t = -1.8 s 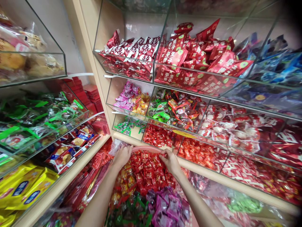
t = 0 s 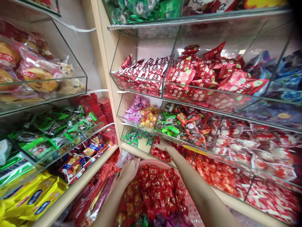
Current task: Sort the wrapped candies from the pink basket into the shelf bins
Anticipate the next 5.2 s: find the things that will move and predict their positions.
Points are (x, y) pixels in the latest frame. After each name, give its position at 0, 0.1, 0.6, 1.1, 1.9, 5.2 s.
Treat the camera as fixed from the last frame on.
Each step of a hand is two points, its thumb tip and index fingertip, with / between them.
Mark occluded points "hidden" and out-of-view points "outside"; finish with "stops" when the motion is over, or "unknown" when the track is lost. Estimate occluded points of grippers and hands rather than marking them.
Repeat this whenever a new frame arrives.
pink plastic basket of candies: (151, 208) (151, 208) (154, 210) (157, 212) (156, 215) (159, 223)

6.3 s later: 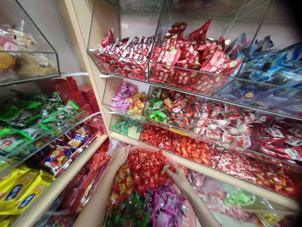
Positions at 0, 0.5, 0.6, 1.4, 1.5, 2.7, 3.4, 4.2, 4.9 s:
handful of red wrapped candies: (171, 168) (171, 170) (170, 170) (171, 165) (170, 166) (172, 172) (173, 176) (176, 173) (176, 177)
right hand: (165, 167)/(166, 169) (172, 164)/(168, 160) (170, 166)/(167, 161) (164, 164)/(166, 166) (162, 167)/(166, 167) (174, 173)/(169, 166) (177, 180)/(169, 169) (176, 175)/(175, 172) (177, 182)/(177, 182)

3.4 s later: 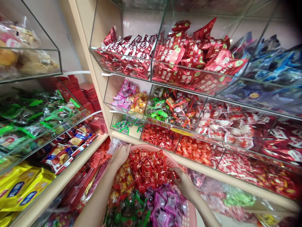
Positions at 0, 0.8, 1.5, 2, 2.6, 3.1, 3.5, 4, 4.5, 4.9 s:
pink plastic basket of candies: (149, 195) (149, 195) (148, 195) (148, 193) (148, 192) (148, 190) (148, 190) (148, 190) (147, 189) (147, 192)
large handful of red wrapped candies: hidden hidden hidden hidden hidden hidden hidden (163, 141) (165, 137) (169, 166)
right hand: (177, 180)/(169, 169) (176, 175)/(176, 172) (178, 182)/(177, 182) (159, 142)/(164, 136) (152, 140)/(165, 138) (152, 143)/(166, 137) (153, 143)/(165, 137) (161, 139)/(164, 134) (163, 130)/(161, 131) (170, 154)/(163, 153)

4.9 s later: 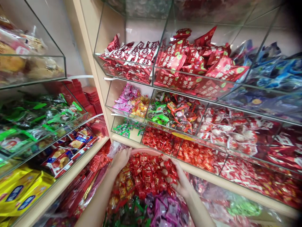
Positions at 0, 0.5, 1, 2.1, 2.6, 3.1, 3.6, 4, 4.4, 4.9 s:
large handful of red wrapped candies: (170, 172) (182, 191) (181, 190) (183, 187) (179, 187) (173, 184) (173, 184) hidden hidden hidden
right hand: (171, 159)/(164, 158) (183, 176)/(176, 178) (178, 175)/(175, 175) (179, 174)/(178, 177) (175, 176)/(173, 174) (174, 174)/(176, 173) (173, 170)/(174, 169) (172, 170)/(169, 169) (161, 170)/(157, 162) (154, 167)/(155, 152)

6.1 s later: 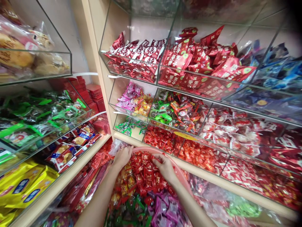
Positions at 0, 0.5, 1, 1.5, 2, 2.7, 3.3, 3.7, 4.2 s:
pink plastic basket of candies: (150, 197) (150, 199) (150, 199) (149, 200) (150, 200) (147, 193) (145, 189) stops
right hand: (153, 159)/(152, 155) (169, 168)/(167, 163) (163, 166)/(164, 157) (148, 207)/(147, 196) (149, 188)/(147, 191) (144, 141)/(149, 132) (144, 142)/(148, 132) (144, 141)/(147, 133) (151, 136)/(151, 133)

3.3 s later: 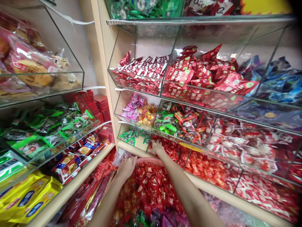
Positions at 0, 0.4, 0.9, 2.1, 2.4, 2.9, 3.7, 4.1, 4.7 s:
pink plastic basket of candies: (150, 206) (150, 205) (152, 207) (156, 214) stops
small bunch of red wrapped candies: hidden hidden (157, 144) (163, 179) (158, 174) (156, 174) (155, 174) (162, 174) (155, 172)
right hand: (149, 152)/(152, 142) (149, 151)/(152, 142) (155, 146)/(155, 142) (159, 180)/(156, 177) (154, 173)/(154, 176) (150, 175)/(150, 177) (149, 176)/(148, 174) (158, 176)/(156, 173) (148, 172)/(148, 170)

